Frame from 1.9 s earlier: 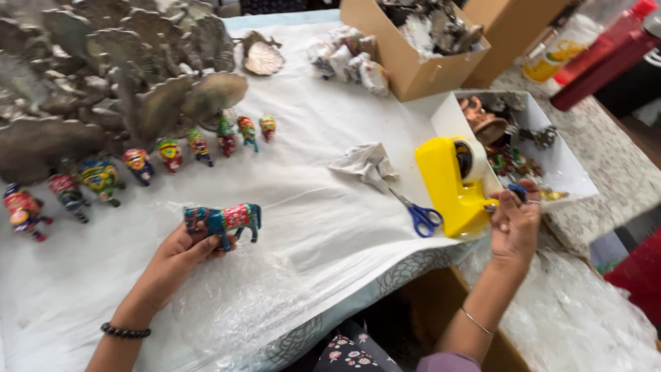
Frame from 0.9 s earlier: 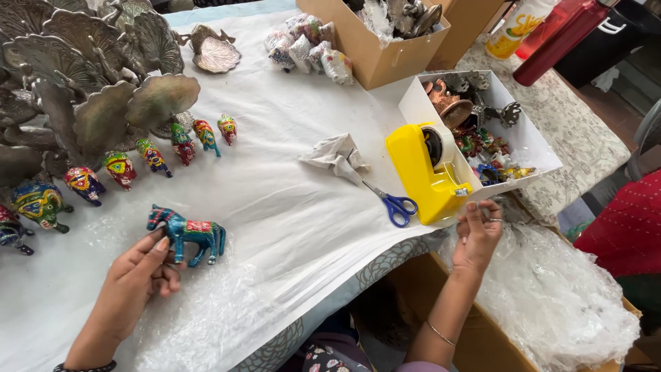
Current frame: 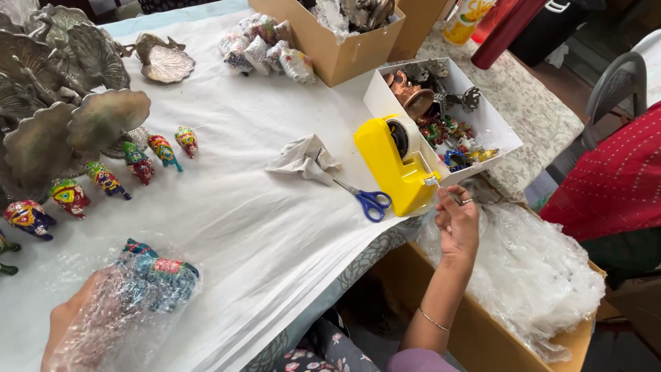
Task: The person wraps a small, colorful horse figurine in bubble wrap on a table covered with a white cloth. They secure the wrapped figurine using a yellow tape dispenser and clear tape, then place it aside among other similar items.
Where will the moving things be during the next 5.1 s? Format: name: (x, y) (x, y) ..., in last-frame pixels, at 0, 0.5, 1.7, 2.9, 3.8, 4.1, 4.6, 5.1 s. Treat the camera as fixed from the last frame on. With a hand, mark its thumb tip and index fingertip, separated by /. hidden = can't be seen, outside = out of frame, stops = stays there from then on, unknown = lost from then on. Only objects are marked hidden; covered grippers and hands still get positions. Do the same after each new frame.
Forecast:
teal painted horse figurine: (160, 273) (161, 267) (131, 290) (138, 295) stops
clear bubble wrap sheet: (129, 305) (138, 306) (140, 321) (140, 321) (106, 346) (73, 358) outside outside
strip of clear tape: (434, 186) hidden hidden (139, 253) (136, 253) (117, 243) (89, 214) (90, 209)
left hand: (113, 283)/(115, 268) (176, 299)/(171, 288) (206, 330)/(210, 327) (131, 262)/(137, 266) (111, 257)/(102, 258) (85, 243)/(73, 242) (40, 210)/(27, 207) (30, 212)/(42, 202)
right hand: (443, 192)/(452, 188) (439, 197)/(453, 194) (146, 260)/(151, 241) (139, 251)/(146, 240) (163, 255)/(158, 248) (145, 247)/(142, 237) (121, 226)/(112, 185) (123, 221)/(113, 171)

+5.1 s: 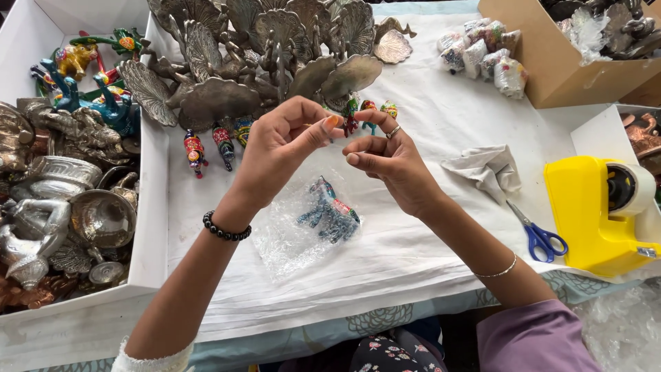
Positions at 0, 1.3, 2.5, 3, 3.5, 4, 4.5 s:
strip of clear tape: (344, 139) (354, 202) (340, 202) (337, 200) (340, 204) stops
left hand: (328, 125)/(329, 122) (344, 190)/(333, 174) (326, 189)/(314, 195) (327, 189)/(320, 195) (327, 193)/(317, 197) (330, 196)/(319, 200) (329, 195)/(311, 199)
right hand: (354, 158)/(357, 119) (361, 225)/(353, 214) (353, 214)/(365, 222) (343, 209)/(349, 211) (351, 212)/(358, 219) stops

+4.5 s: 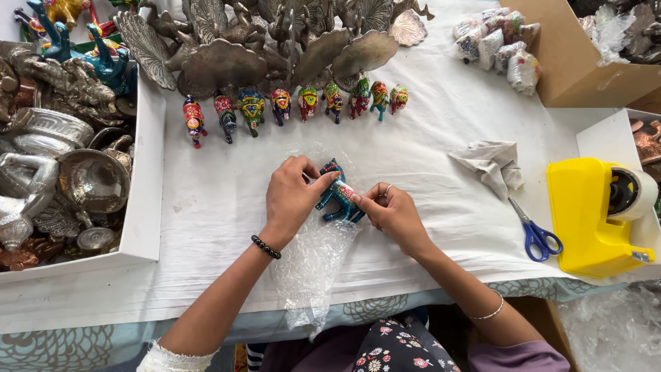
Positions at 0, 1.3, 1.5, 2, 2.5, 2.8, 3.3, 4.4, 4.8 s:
teal painted horse figurine: (343, 194) (325, 158) (324, 160) (331, 166) (334, 174) stops
strip of clear tape: (346, 188) (332, 154) hidden hidden hidden hidden hidden hidden hidden
left hand: (335, 175)/(316, 178) (294, 150)/(306, 145) (295, 153)/(305, 147) (310, 158)/(319, 153) (302, 151)/(316, 156) (309, 155)/(320, 157) (305, 153)/(317, 158) (329, 183)/(325, 147) (323, 177)/(322, 136)
right hand: (357, 197)/(366, 204) (317, 186)/(335, 128) (314, 174)/(335, 140) (345, 145)/(349, 151) (334, 163)/(336, 161) (336, 153)/(345, 165) (346, 147)/(335, 165) (341, 188)/(329, 161) (340, 190)/(326, 160)

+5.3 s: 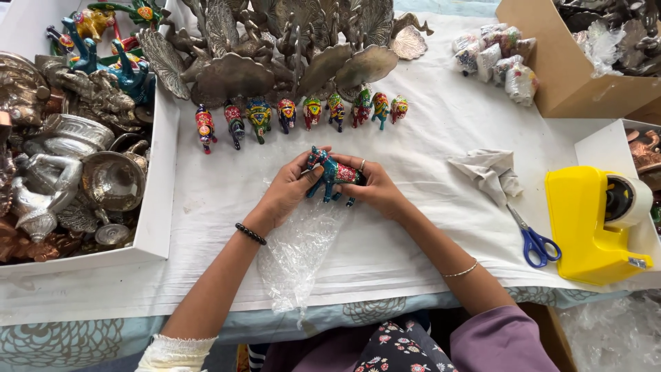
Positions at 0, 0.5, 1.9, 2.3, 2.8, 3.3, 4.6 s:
left hand: (321, 168)/(328, 148) (331, 186)/(315, 140) (336, 195)/(316, 147) (342, 188)/(345, 163) stops
right hand: (339, 189)/(330, 157) (338, 192)/(329, 157) (490, 169)/(497, 146) outside (649, 242)/outside outside (646, 272)/outside

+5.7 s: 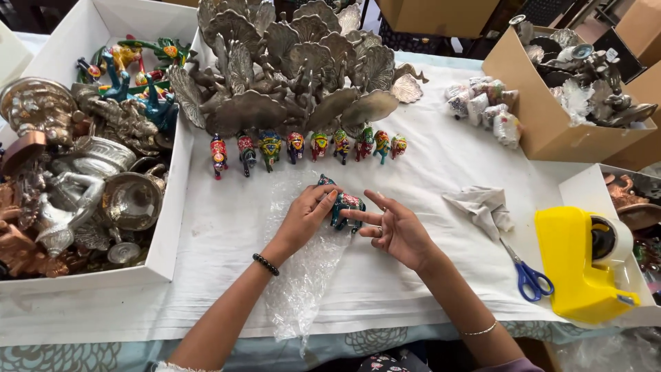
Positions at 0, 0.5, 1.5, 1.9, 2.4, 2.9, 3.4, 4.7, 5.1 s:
teal painted horse figurine: (344, 204) (346, 205) (347, 204) (346, 202) (330, 190) (323, 178) (318, 178) (325, 182) (327, 182)
clear bubble wrap sheet: (305, 269) (305, 269) (305, 269) (305, 269) (305, 269) (319, 262) (315, 273) stops
strip of clear tape: (341, 211) (338, 213) (347, 219) (338, 224) (333, 200) hidden hidden hidden hidden
left hand: (332, 194)/(340, 191) (332, 194)/(338, 205) (347, 213)/(318, 218) (345, 209)/(316, 216) (331, 193)/(303, 203) (311, 181)/(297, 195) (306, 182)/(295, 194) (316, 188)/(300, 200) (318, 188)/(302, 200)
right hand: (382, 196)/(362, 190) (381, 191)/(360, 193) (384, 198)/(361, 201) (392, 208)/(356, 209) (345, 230)/(338, 202) (349, 203)/(344, 192) (343, 228)/(335, 223) (333, 208)/(336, 197) (333, 206)/(335, 196)

